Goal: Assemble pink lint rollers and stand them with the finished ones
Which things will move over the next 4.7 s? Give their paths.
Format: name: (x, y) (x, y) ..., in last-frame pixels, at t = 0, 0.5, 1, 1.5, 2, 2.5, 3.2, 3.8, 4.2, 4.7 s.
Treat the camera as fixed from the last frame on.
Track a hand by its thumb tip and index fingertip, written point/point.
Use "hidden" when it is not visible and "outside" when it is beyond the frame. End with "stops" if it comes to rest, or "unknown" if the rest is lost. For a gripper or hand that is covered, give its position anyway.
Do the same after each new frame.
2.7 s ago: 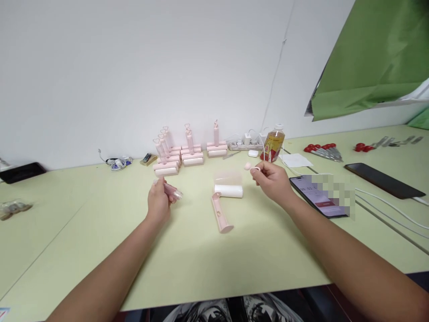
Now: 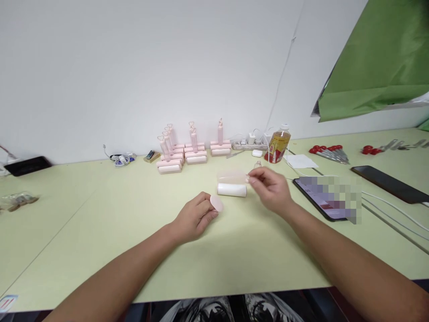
pink roller frame: (214, 206) (217, 216) (215, 210) (190, 201) (175, 179) (179, 190) (195, 192) (186, 190) stops
white lint roll: (232, 190) (232, 190) (231, 188) (225, 192) (216, 196) (217, 200) (226, 196) (216, 200) stops
translucent roller cover: (231, 177) (231, 177) (231, 177) (231, 177) (199, 185) (189, 185) (188, 181) stops
round pink end disc: hidden hidden hidden hidden hidden hidden (212, 198) (201, 199) (200, 202) (198, 199)
left hand: (214, 212)/(217, 213) (217, 221)/(221, 219) (204, 209)/(205, 203) (189, 208)/(188, 210) (181, 182)/(180, 186) (186, 195)/(187, 193) (195, 192)/(196, 195) (197, 199)/(204, 186) (199, 207)/(206, 201) (194, 204)/(202, 195)
right hand: (251, 177)/(250, 176) (227, 202)/(222, 191) (229, 193)/(228, 178) (224, 201)/(223, 185) (208, 204)/(207, 189) (206, 195)/(203, 180) (236, 181)/(236, 176) (226, 208)/(219, 199) stops

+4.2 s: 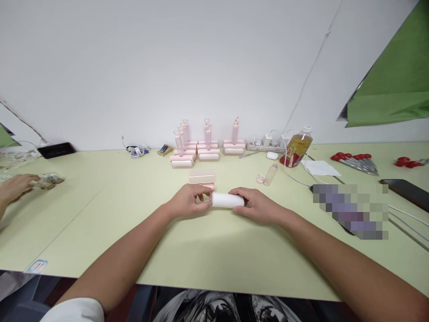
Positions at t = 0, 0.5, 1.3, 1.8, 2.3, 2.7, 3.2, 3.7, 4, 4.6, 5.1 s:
white lint roll: (228, 200) (228, 198) (233, 189) (232, 190) (225, 195) (220, 193) (215, 186) (214, 185) (205, 178) (175, 169) (181, 168)
round pink end disc: (211, 199) (209, 196) hidden hidden hidden hidden (199, 192) stops
round pink end disc: hidden hidden hidden hidden hidden (236, 200) (231, 191) (229, 197) (218, 204) (211, 195) (208, 192)
left hand: (210, 203)/(217, 199) (205, 200)/(214, 192) (200, 194)/(199, 200) (201, 195)/(197, 202) (215, 197)/(214, 185) (210, 188)/(211, 184) (205, 178)/(206, 178) (206, 179)/(203, 180) (197, 172)/(195, 173) (178, 165)/(171, 157) (184, 168)/(179, 159)
right hand: (237, 209)/(229, 199) (237, 207)/(230, 198) (239, 197)/(236, 191) (238, 198)/(235, 192) (233, 206)/(226, 195) (234, 204)/(224, 191) (233, 194)/(231, 187) (232, 198)/(226, 196) (226, 203)/(218, 204) (215, 222)/(209, 207) (214, 220)/(207, 202)

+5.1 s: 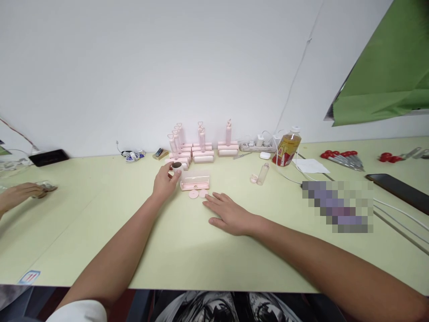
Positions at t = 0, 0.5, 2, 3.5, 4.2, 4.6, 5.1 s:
pink roller frame: (178, 161) hidden (219, 179) (224, 198) (221, 207) (218, 207) (216, 213)
white lint roll: hidden hidden hidden (227, 187) (222, 195) (223, 188) (232, 185)
clear pink handle tube: (174, 148) (174, 148) (191, 173) (211, 217) (215, 232) (209, 228) (196, 220)
pink heart-loop handle cap: hidden hidden (168, 168) (199, 238) (208, 264) (203, 256) (179, 231)
left hand: (179, 171)/(174, 162) (195, 162)/(197, 157) (211, 178)/(210, 178) (207, 180)/(208, 177) (214, 195)/(204, 189) (211, 189)/(203, 187) (217, 197)/(221, 189)
right hand: (210, 221)/(203, 203) (210, 221)/(204, 205) (223, 188)/(224, 174) (228, 192)/(223, 189) (225, 197)/(219, 199) (223, 191)/(218, 190) (231, 186)/(231, 182)

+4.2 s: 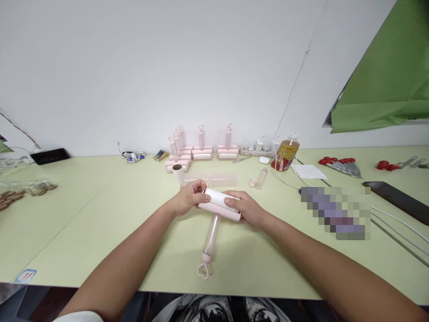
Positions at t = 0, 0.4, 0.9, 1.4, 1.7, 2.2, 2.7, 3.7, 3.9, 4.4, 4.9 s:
pink roller frame: (219, 210) (216, 210) (214, 216) (222, 219) stops
white lint roll: (221, 199) (221, 192) (230, 189) (232, 187) (230, 192) (229, 194) (225, 193) (225, 218) (225, 218) (222, 219) (246, 181)
clear pink handle tube: (212, 235) (207, 231) (194, 223) (203, 219) stops
pink heart-loop handle cap: (204, 267) (199, 259) (176, 233) (180, 228) (181, 226) (184, 222) (184, 222) hidden hidden hidden hidden
round pink end disc: hidden hidden (213, 184) (216, 184) (214, 193) (212, 195) (207, 192) (214, 204) (211, 200) hidden hidden
round pink end disc: hidden hidden hidden hidden hidden hidden (243, 193) (241, 263) stops
left hand: (212, 198)/(203, 192) (210, 192)/(202, 190) (216, 200)/(219, 192) (216, 199)/(217, 187) (214, 197)/(216, 188) (212, 200)/(214, 193) (207, 195)/(211, 189) (208, 202)/(216, 203) (202, 197)/(212, 196) (222, 214)/(215, 208) (212, 194)/(217, 183)
right hand: (223, 200)/(217, 202) (221, 195)/(217, 193) (229, 190)/(230, 186) (237, 184)/(238, 183) (236, 186)/(233, 185) (235, 187)/(230, 187) (241, 190)/(227, 185) (234, 193)/(227, 191) (242, 187)/(235, 184) (237, 192)/(235, 194) (240, 188)/(245, 168)

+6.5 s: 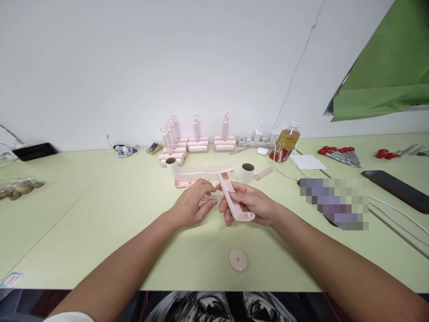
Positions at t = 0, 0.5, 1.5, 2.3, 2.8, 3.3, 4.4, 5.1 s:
pink roller frame: (232, 199) (234, 198) (222, 189) (228, 201) stops
clear pink handle tube: (211, 197) (212, 192) (209, 204) (219, 184) (208, 188) (210, 189) (216, 184) (227, 194)
round pink end disc: (238, 259) (238, 259) (238, 259) (237, 260) (229, 230) hidden (225, 188) (225, 188)
left hand: (214, 202)/(216, 193) (207, 195)/(207, 192) (205, 208)/(200, 212) (215, 189)/(211, 193) (207, 194)/(200, 197) (211, 197)/(202, 200) (211, 192)/(217, 183) (221, 195)/(220, 182)
right hand: (229, 194)/(216, 190) (236, 195)/(226, 192) (231, 198)/(222, 190) (240, 261)/(230, 240) (233, 229)/(239, 226) (242, 176)/(240, 177) (260, 162)/(257, 159) (236, 185)/(233, 188)

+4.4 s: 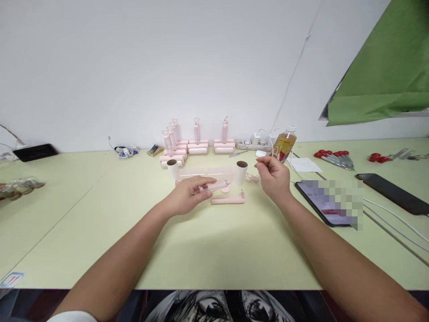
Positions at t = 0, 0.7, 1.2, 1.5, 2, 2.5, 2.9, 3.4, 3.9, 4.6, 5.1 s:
white lint roll: (240, 174) (240, 174) (240, 174) (240, 174) (240, 174) (240, 174) (240, 174) (243, 171) (245, 165) (198, 180) (205, 188)
clear pink handle tube: (216, 185) (227, 194) (228, 200) (230, 196) (218, 204) (160, 171) (172, 177) stops
pink heart-loop handle cap: hidden hidden (196, 181) (201, 187) (208, 203) hidden hidden hidden (162, 190) stops
left hand: (211, 192)/(217, 184) (221, 195)/(220, 183) (206, 184)/(202, 178) (204, 194)/(205, 188) (224, 206)/(222, 209) (160, 161)/(152, 169) (174, 167)/(167, 172) (162, 185)/(160, 179) (163, 182)/(153, 168) (201, 185)/(196, 180) (207, 194)/(203, 189)
right hand: (259, 164)/(256, 162) (236, 186)/(232, 188) (226, 193)/(233, 191) (220, 205)/(227, 193) (210, 219)/(211, 190) (221, 199)/(218, 188) (252, 172)/(246, 164) (247, 171)/(245, 168) (253, 162)/(253, 168) (221, 204)/(220, 191) (221, 209)/(222, 200)

